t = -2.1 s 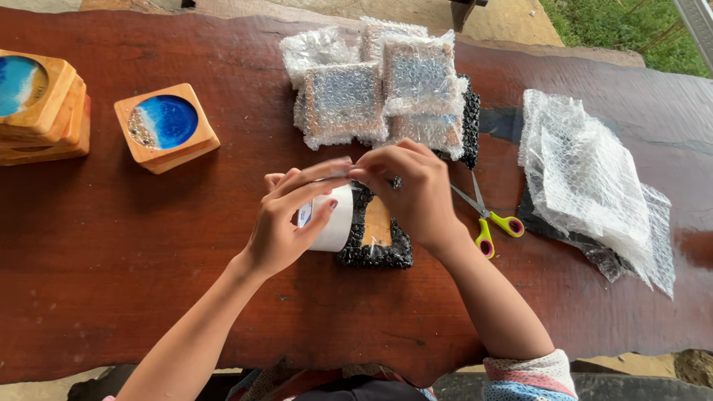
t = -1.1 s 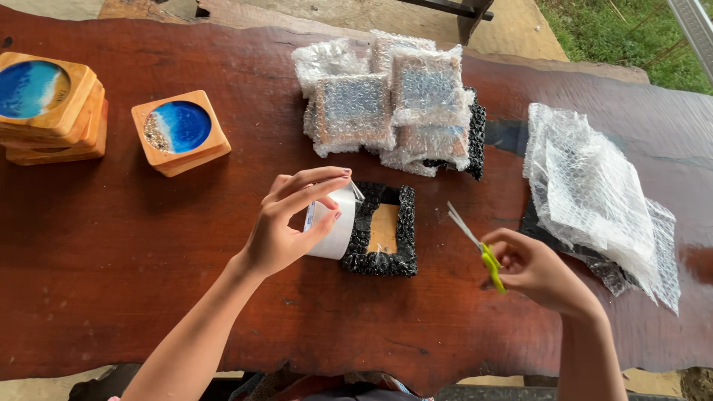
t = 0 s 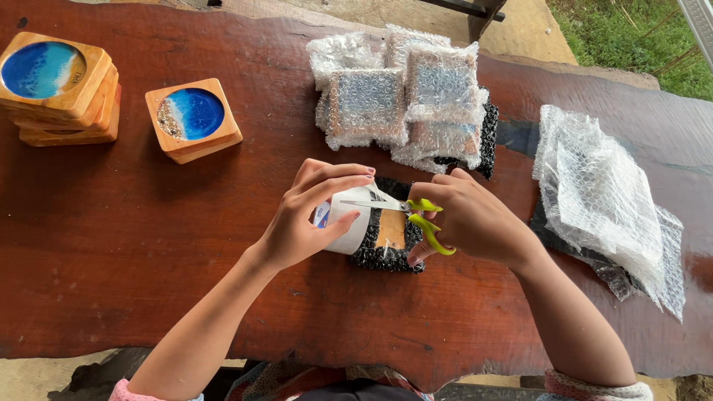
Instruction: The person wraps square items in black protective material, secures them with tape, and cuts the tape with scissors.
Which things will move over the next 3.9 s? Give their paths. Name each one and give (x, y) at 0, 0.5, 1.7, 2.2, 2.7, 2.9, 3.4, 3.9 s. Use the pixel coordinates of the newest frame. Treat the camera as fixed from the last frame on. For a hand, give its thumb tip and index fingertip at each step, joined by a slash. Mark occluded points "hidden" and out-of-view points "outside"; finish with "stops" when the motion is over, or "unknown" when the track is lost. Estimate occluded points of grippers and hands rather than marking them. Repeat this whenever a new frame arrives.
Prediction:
yellow-handled scissors: (407, 207) (413, 211) (502, 233) stops
left hand: (360, 210)/(371, 179) (362, 214)/(373, 184) (355, 213)/(356, 160) (357, 210)/(360, 166) (359, 210)/(353, 162) (362, 215)/(354, 163) (363, 214)/(357, 160) (362, 216)/(354, 154)
right hand: (408, 271)/(415, 216) (450, 235)/(435, 231) (417, 228)/(411, 191) (359, 212)/(343, 195) (363, 203)/(358, 201) (364, 206)/(371, 192) (372, 194)/(376, 172) (378, 196)/(373, 174)

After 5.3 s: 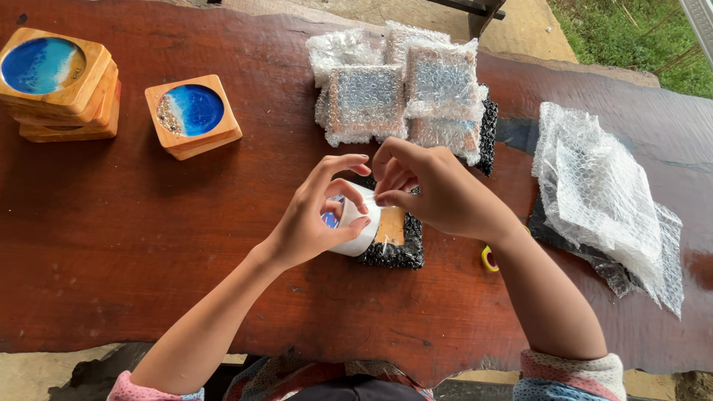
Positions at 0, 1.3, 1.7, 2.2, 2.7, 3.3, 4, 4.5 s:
roll of clear tape: (352, 219) (288, 175) stops
small strip of clear tape: hidden (392, 182) (391, 185) (397, 196) (407, 200) (401, 199) (391, 206) (388, 210)
left hand: (364, 221)/(365, 160) (380, 191)/(380, 161) (387, 181)/(380, 160) (398, 212)/(403, 215) (397, 217)/(390, 198) (393, 211)/(385, 196) (388, 207)/(379, 189) (373, 201)/(361, 185)
right hand: (382, 203)/(376, 182) (412, 182)/(410, 158) (404, 195)/(405, 175) (408, 196)/(409, 180) (408, 201)/(420, 184) (404, 201)/(410, 186) (391, 208)/(409, 201) (394, 211)/(407, 206)

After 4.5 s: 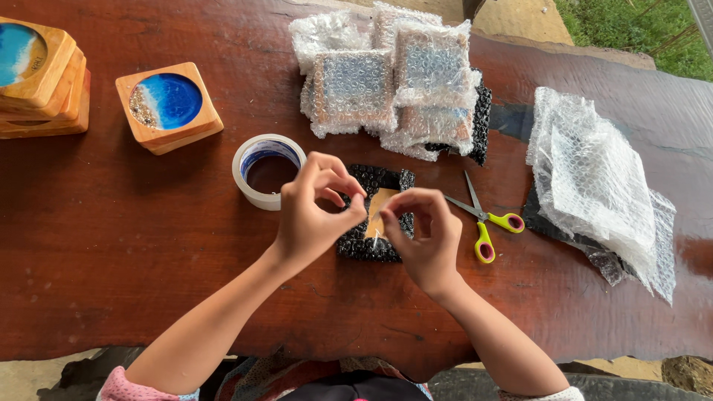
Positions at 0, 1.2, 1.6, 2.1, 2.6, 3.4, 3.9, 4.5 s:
roll of clear tape: (271, 170) (271, 170) (271, 170) (271, 170) (271, 170) (271, 170) (270, 164) (356, 188)
left hand: (360, 198)/(347, 182) (372, 208)/(363, 197) (368, 206)/(354, 196) (371, 208)/(356, 194) (369, 205)/(357, 202) (277, 168)/(283, 165) (300, 196)/(297, 146) (371, 225)/(351, 166)
right hand: (382, 207)/(396, 202) (380, 205)/(396, 190) (378, 205)/(394, 191) (381, 206)/(398, 190) (377, 209)/(394, 193) (651, 341)/(662, 346) (530, 373)/(571, 383) (366, 220)/(384, 158)

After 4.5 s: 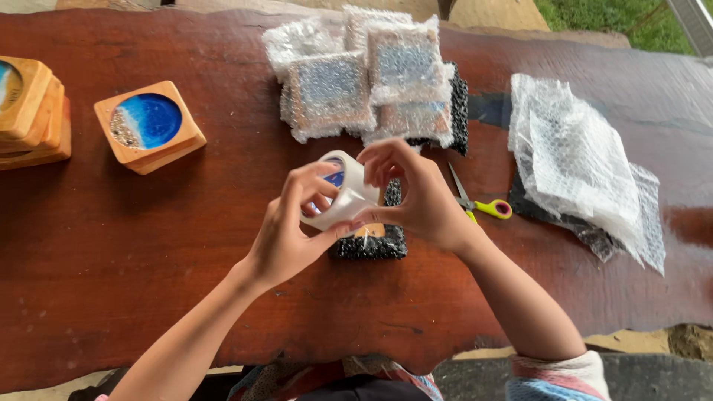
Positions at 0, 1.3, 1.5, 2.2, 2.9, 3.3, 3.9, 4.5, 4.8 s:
roll of clear tape: (339, 192) (324, 209) (327, 209) (325, 209) (320, 207) (321, 210) (321, 209) (327, 199) (330, 196)
yellow-handled scissors: (469, 205) (469, 205) (469, 205) (469, 205) (460, 224) (377, 169) (362, 179) (358, 204) (353, 218)
left hand: (357, 227)/(332, 171) (336, 214)/(313, 179) (341, 217)/(337, 187) (339, 219)/(331, 170) (324, 207)/(328, 174) (326, 213)/(329, 174) (320, 207)/(318, 207) (325, 205)/(312, 202) (325, 198)/(316, 199)
right hand: (350, 222)/(362, 160) (337, 171)/(339, 152) (342, 160)/(341, 159) (477, 218)/(480, 198) (451, 252)/(450, 222) (335, 199)/(364, 162) (344, 181)/(358, 165) (346, 191)/(355, 186) (355, 196)/(354, 201)

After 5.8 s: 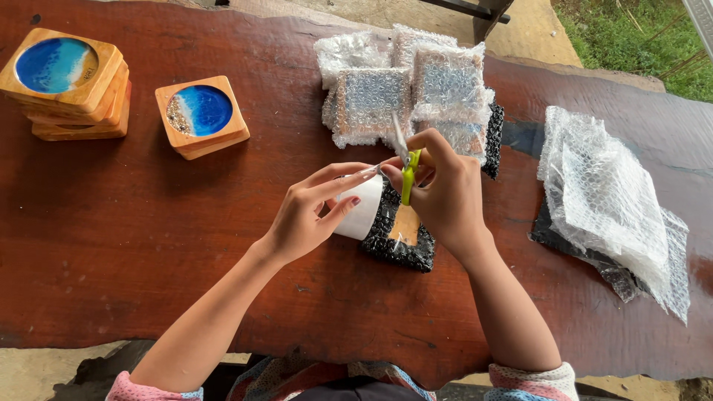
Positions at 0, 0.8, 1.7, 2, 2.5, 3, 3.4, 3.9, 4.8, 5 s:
roll of clear tape: (355, 205) (356, 208) (354, 211) (355, 213) (353, 211) (357, 216) (354, 216) (369, 216) (274, 174) (274, 174)
yellow-handled scissors: (408, 164) (413, 162) (409, 198) (414, 199) (488, 216) (525, 234) stops
small strip of clear tape: hidden hidden hidden hidden (373, 160) (389, 181) (382, 178) (398, 188) (420, 199) (421, 203)
left hand: (356, 195)/(374, 174) (358, 205)/(373, 177) (360, 212)/(370, 179) (360, 216)/(370, 181) (357, 219)/(366, 160) (362, 220)/(382, 182) (359, 221)/(376, 184) (373, 227)/(384, 211) (424, 215)/(407, 167) (419, 209)/(406, 174)
right hand: (386, 169)/(406, 154) (386, 175)/(406, 158) (417, 249)/(409, 201) (424, 245)/(416, 204) (490, 257)/(498, 236) (413, 185)/(414, 155) (376, 188)/(379, 159) (410, 188)/(417, 167) (436, 193)/(440, 185) (427, 200)/(434, 193)

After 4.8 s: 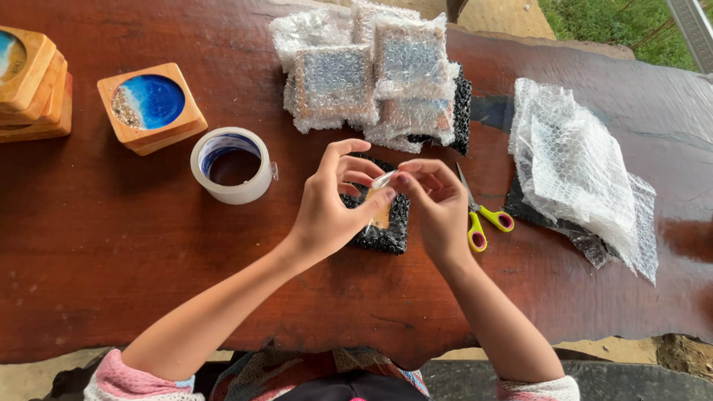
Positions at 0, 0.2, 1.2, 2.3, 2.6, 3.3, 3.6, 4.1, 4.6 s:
coaster in black bubble wrap: (375, 207) (375, 207) (375, 207) (378, 221) (377, 226) (380, 227) (376, 225) (375, 230) (374, 232)
small strip of clear tape: (384, 179) (385, 183) (439, 145) (433, 143) (431, 152) (442, 164) (425, 163) (410, 178) (393, 197)
left hand: (386, 195)/(366, 147) (382, 190)/(366, 154) (347, 156)/(355, 163) (362, 200)/(366, 178) (368, 199)/(371, 182) (364, 205)/(369, 184) (358, 195)/(363, 186) (362, 217)/(356, 206) (359, 220)/(372, 204)
right hand: (399, 173)/(404, 164) (391, 180)/(398, 173) (450, 157)/(472, 136) (416, 199)/(485, 154) (415, 201)/(485, 162) (416, 199)/(476, 166) (408, 203)/(454, 166) (397, 202)/(431, 188) (403, 196)/(401, 153)

